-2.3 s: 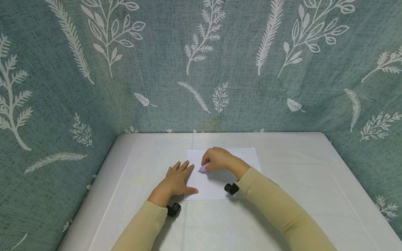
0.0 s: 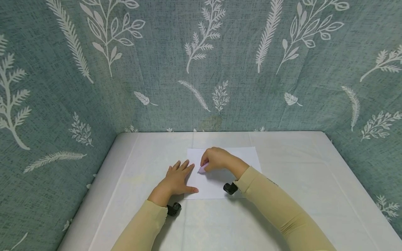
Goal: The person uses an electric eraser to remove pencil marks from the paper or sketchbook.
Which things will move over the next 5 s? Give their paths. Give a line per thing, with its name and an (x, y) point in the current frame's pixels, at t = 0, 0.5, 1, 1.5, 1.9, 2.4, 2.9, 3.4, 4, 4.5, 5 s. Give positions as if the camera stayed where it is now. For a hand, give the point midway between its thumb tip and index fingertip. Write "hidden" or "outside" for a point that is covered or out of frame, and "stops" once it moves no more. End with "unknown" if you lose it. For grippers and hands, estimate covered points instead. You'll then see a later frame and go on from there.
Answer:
light purple electric eraser: (203, 168) (203, 166) (201, 167) (203, 166) (204, 167) (205, 167) (206, 168) (210, 167) (218, 164) (241, 166) (261, 170)
right hand: (199, 167) (199, 167) (197, 167) (199, 166) (199, 167) (200, 167) (202, 167) (205, 166) (213, 164) (233, 166) (253, 169)

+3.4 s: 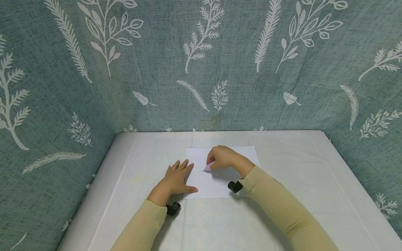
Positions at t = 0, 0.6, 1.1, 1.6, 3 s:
light purple electric eraser: (209, 167) (217, 164) (240, 165) (261, 170) hidden
right hand: (205, 166) (212, 164) (232, 166) (253, 169) unknown

